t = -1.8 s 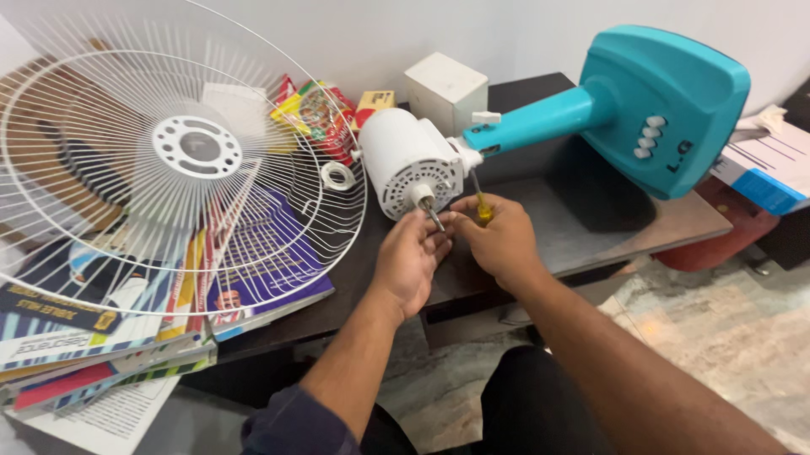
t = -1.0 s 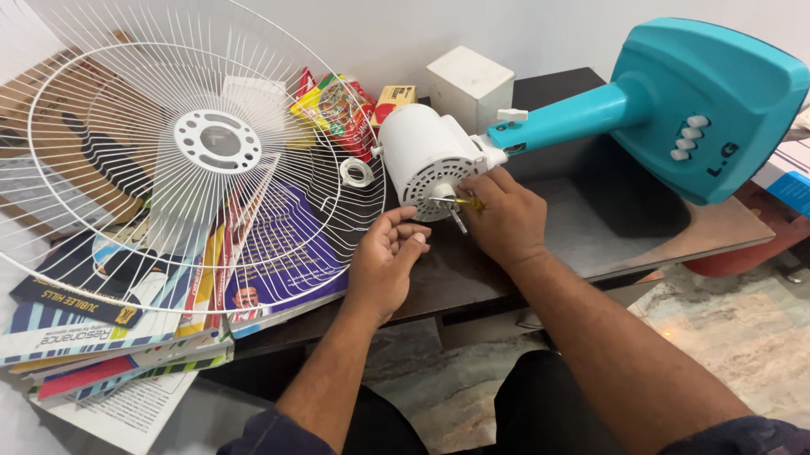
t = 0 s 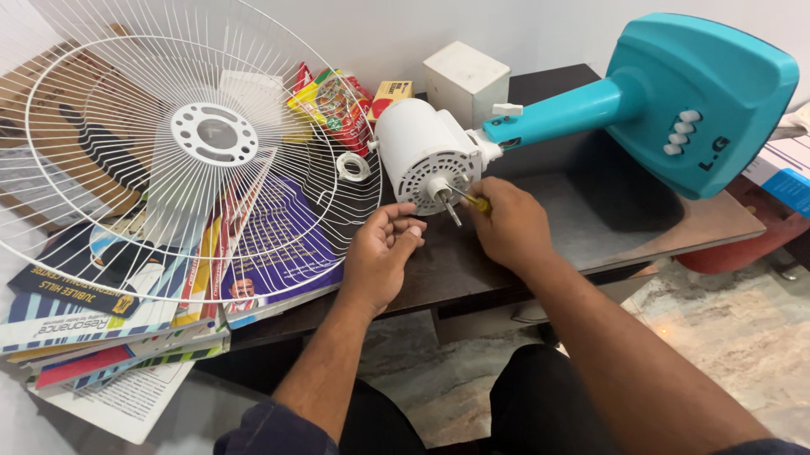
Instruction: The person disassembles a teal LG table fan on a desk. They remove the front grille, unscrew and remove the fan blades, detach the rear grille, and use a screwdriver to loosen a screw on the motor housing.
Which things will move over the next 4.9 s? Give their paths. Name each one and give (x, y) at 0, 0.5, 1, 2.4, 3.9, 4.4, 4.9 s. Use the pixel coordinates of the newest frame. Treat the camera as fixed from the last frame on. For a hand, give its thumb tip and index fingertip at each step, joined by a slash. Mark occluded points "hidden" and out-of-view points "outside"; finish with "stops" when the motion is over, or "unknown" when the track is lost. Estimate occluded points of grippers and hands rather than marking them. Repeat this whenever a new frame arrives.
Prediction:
yellow-handled screwdriver: (473, 200) (529, 199) (554, 184) (453, 247) (455, 245) (452, 240) (453, 237)
left hand: (418, 230)/(417, 209) (421, 232)/(419, 210) (426, 233)/(422, 216) (463, 294)/(445, 231) (472, 287)/(459, 233) (470, 283)/(454, 240) (469, 282)/(446, 241)
right hand: (464, 203)/(474, 193) (525, 205)/(531, 201) (556, 200)/(573, 174) (457, 238)/(454, 255) (463, 243)/(445, 247) (453, 240)/(452, 252) (443, 241)/(455, 249)

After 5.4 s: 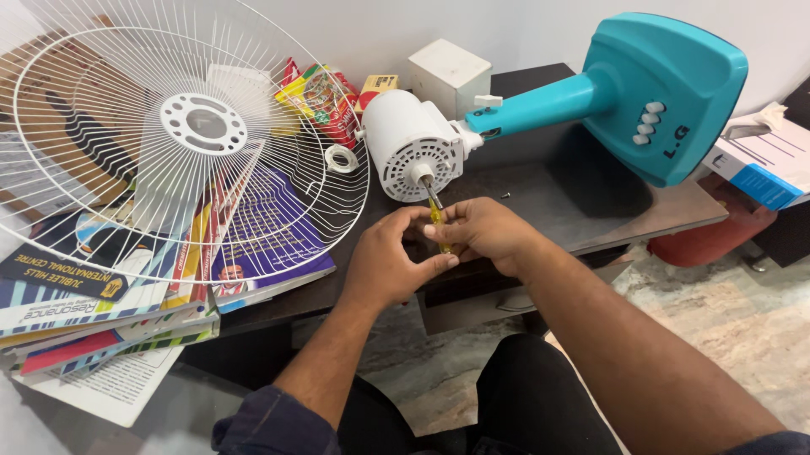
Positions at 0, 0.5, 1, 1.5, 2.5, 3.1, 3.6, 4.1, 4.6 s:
right hand: (429, 227)/(430, 230) (448, 227)/(435, 240) (452, 224)/(431, 235) (437, 227)/(423, 231) (448, 227)/(426, 224) (451, 228)/(433, 234) (447, 231)/(435, 233) (453, 224)/(441, 228) (442, 234)/(439, 232)

